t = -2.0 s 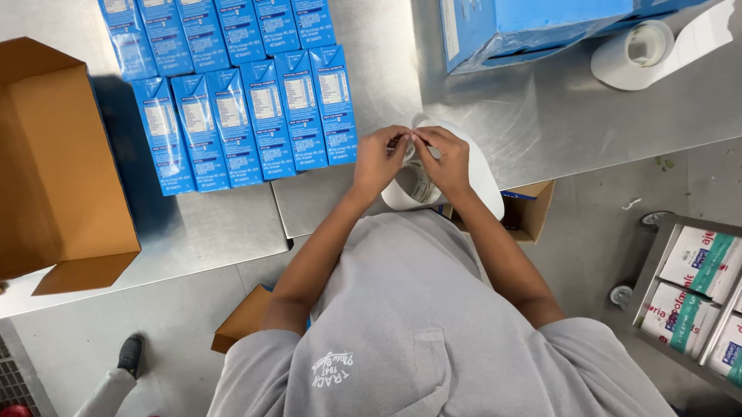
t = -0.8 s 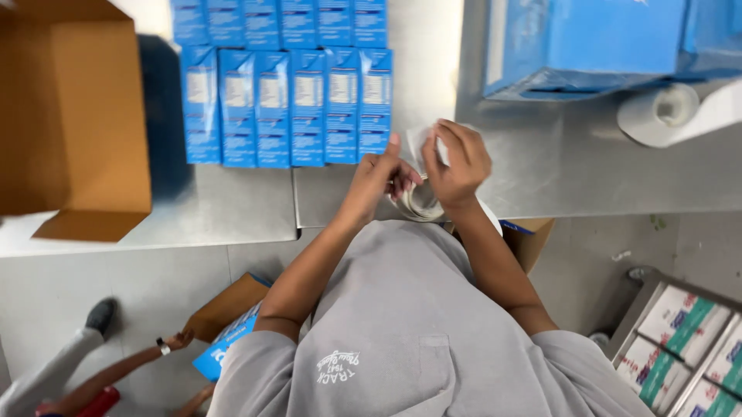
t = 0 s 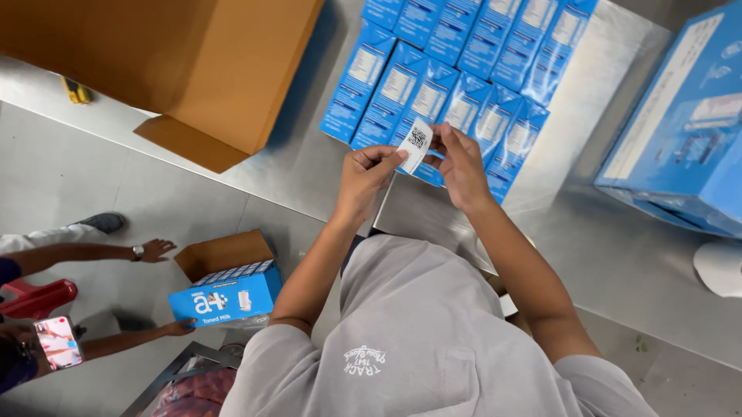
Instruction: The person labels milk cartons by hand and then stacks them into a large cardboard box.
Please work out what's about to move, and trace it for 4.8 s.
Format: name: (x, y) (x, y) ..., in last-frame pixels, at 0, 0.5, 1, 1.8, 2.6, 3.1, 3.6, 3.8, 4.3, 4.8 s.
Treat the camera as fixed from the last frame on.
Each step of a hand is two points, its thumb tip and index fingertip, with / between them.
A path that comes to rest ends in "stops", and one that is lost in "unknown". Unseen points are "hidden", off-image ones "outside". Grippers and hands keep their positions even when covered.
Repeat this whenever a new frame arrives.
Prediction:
roll of white QR labels: (508, 241) (508, 241) (508, 241) (524, 233) (490, 222) (473, 224) (467, 221) (464, 220) (483, 234) (483, 234)
white QR code label: (415, 145) (346, 95) stops
strip of white backing paper: hidden hidden hidden hidden hidden (605, 323) (599, 264) (641, 310) outside (697, 267)
left hand: (403, 154)/(405, 156) (331, 105)/(334, 119) (298, 116)/(310, 117) (513, 213)/(520, 194) (496, 217)/(508, 216) (507, 235)/(500, 223) (523, 217)/(512, 211) (516, 198)/(515, 196) (531, 318)/(540, 310) (551, 186)/(562, 185)
right hand: (443, 130)/(425, 133) (351, 86)/(362, 81) (333, 93)/(374, 54) (502, 249)/(544, 240) (517, 237)/(512, 229) (512, 236)/(515, 244) (507, 242)/(513, 237) (512, 299)/(503, 287) outside (506, 233)/(530, 209)

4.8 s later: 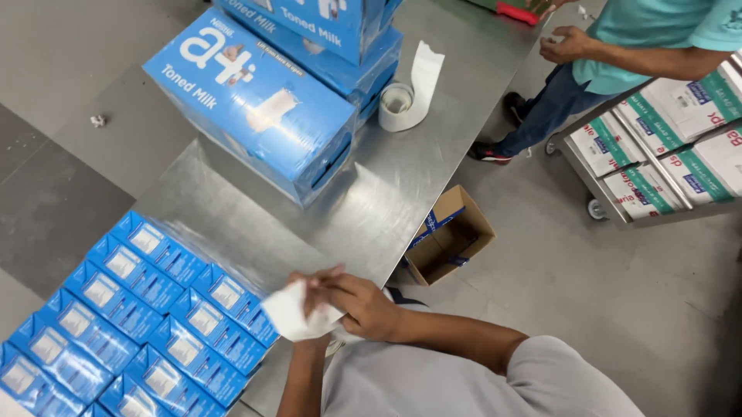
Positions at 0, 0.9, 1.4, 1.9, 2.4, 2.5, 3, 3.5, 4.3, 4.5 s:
roll of white QR labels: (351, 316) (351, 316) (351, 316) (351, 316) (351, 316) (351, 316) (351, 316) (351, 316) (367, 291) (369, 287)
strip of white backing paper: (296, 310) (451, 223) (492, 210) (507, 221) (472, 220) (472, 220) hidden hidden hidden hidden
left hand: (291, 291)/(298, 276) (406, 268)/(401, 246) (439, 296)/(436, 289) (450, 313)/(447, 301) (494, 324)/(500, 281) (467, 377)/(494, 279) outside/(444, 360) outside/(372, 369) (348, 337)/(345, 332) (383, 360)/(371, 359)
right hand: (341, 314)/(322, 292) (432, 224)/(396, 205) (444, 217)/(442, 235) (507, 224)/(502, 251) (445, 287)/(452, 284) (443, 284)/(445, 281) (459, 260)/(466, 257) (451, 263)/(448, 257) (395, 270)/(396, 254) (362, 293)/(350, 269)

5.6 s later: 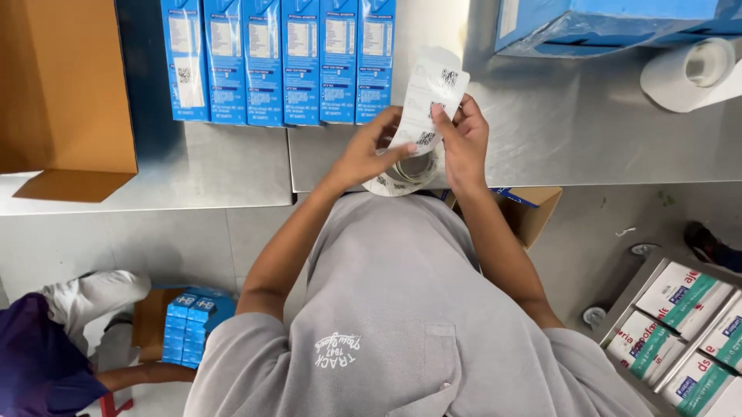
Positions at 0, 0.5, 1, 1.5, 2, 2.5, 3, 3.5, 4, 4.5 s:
roll of white QR labels: (412, 168) (406, 161) (405, 168) (407, 161) (429, 144) (429, 144) (429, 144) (432, 142) (396, 164) (406, 170)
white QR code label: (441, 76) (421, 102) (381, 101) (435, 59) (248, 110) (222, 88) (214, 76) (204, 96) stops
left hand: (414, 149)/(414, 114) (398, 124)/(400, 110) (391, 132)/(396, 121) (335, 121)/(319, 96) (311, 123)/(317, 127) (271, 114)/(282, 121) (247, 108)/(265, 114) (284, 224)/(298, 257) (275, 154)/(281, 151) (295, 138)/(303, 134)
right hand: (437, 109)/(442, 93) (410, 120)/(418, 105) (401, 131)/(403, 120) (477, 72)/(470, 72) (328, 136)/(328, 134) (278, 79)/(285, 78) (256, 68)/(278, 39) (238, 116)/(253, 52) (280, 153)/(279, 141) (316, 144)/(313, 130)

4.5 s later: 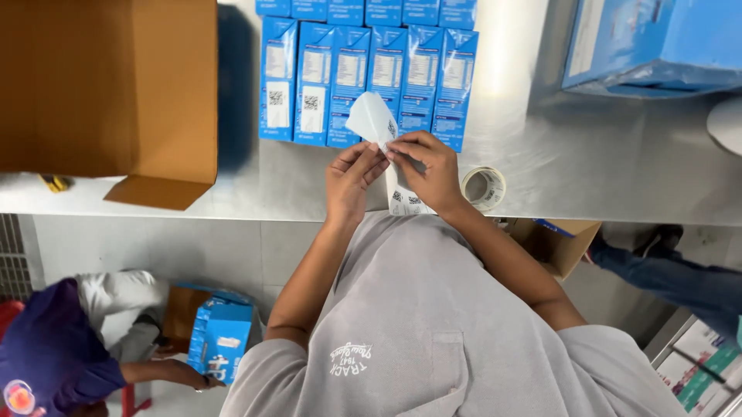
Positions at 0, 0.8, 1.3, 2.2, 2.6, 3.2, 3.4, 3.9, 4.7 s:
white QR code label: (385, 130) (401, 163) (459, 102) (366, 131) (351, 120) (353, 117) (353, 119) (345, 155) (351, 122)
left hand: (369, 148)/(375, 145) (402, 169)/(403, 164) (327, 149)/(296, 134) (372, 152)/(369, 137) (347, 182)/(303, 157) (327, 187)/(293, 171) (328, 188)/(294, 171) (338, 186)/(324, 163) (336, 182)/(321, 158)
right hand: (391, 155)/(391, 143) (413, 166)/(409, 166) (470, 127)/(470, 123) (379, 122)/(381, 116) (362, 110)/(363, 107) (357, 112)/(359, 102) (359, 116)/(357, 111) (363, 167)/(355, 161) (354, 120)/(360, 110)

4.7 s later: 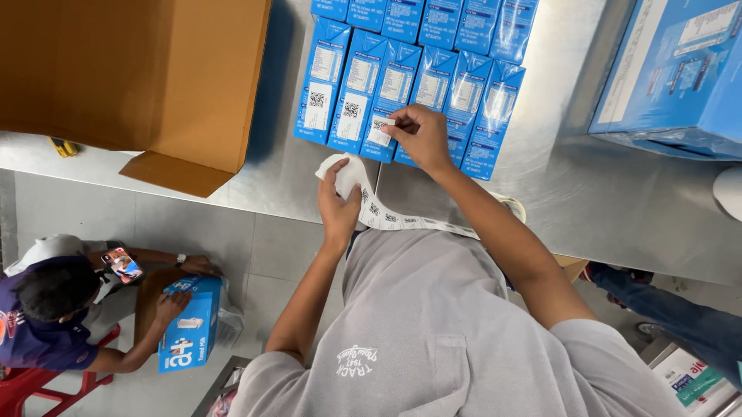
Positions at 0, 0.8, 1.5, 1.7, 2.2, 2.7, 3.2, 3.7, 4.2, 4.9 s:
white QR code label: hidden hidden hidden (479, 156) (467, 162) (488, 147) (429, 198) (416, 161) (416, 131) (407, 128)
left hand: (357, 186)/(346, 161) (352, 183)/(318, 159) (455, 190)/(455, 180) (462, 185)/(461, 176) (464, 195)/(471, 188) (398, 194)/(387, 179) (421, 175)/(419, 200) (418, 169)/(418, 180) (408, 138)/(402, 159) (372, 221)/(352, 259)
right hand: (384, 128)/(391, 120) (368, 174)/(410, 115) (518, 152)/(533, 150) (502, 177)/(506, 169) (482, 201)/(487, 189) (520, 156)/(516, 156) (448, 188)/(456, 187) (436, 203)/(443, 193) (422, 124)/(433, 120) (405, 170)/(442, 130)

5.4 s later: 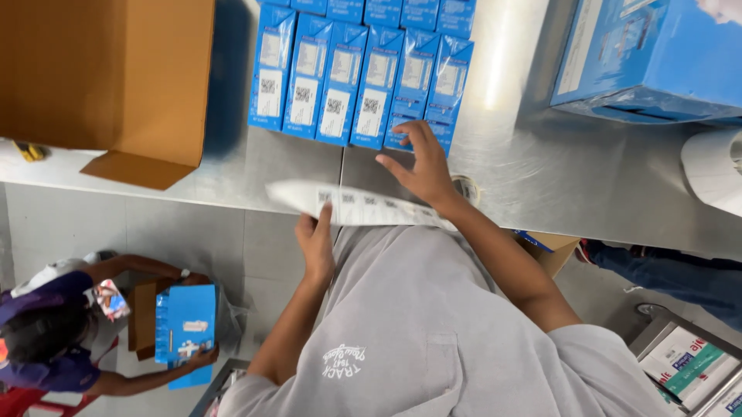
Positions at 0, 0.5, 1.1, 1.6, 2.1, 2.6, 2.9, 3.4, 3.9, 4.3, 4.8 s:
roll of white QR labels: (463, 190) (455, 197) (503, 198) (513, 199) (511, 199) (505, 204) (481, 197) stops
white QR code label: hidden (415, 117) (512, 153) (524, 158) (537, 182) (575, 195) (471, 140) (410, 129) (406, 118) stops
left hand: (326, 208)/(330, 214) (414, 121)/(418, 121) (502, 143)/(504, 144) (512, 163)/(514, 154) (509, 172)/(521, 165) (530, 168)/(523, 156) (469, 147)/(469, 152) (396, 135)/(391, 152) (387, 118)/(397, 129) (376, 164)/(393, 173) (475, 185)/(467, 169)
right hand: (376, 162)/(392, 133) (440, 161)/(449, 134) (547, 171)/(536, 155) (528, 165)/(543, 155) (528, 170)/(535, 167) (574, 171)/(582, 171) (476, 184)/(488, 180) (416, 118)/(422, 114) (404, 101)/(421, 98) (391, 146)/(429, 100) (491, 162)/(496, 161)

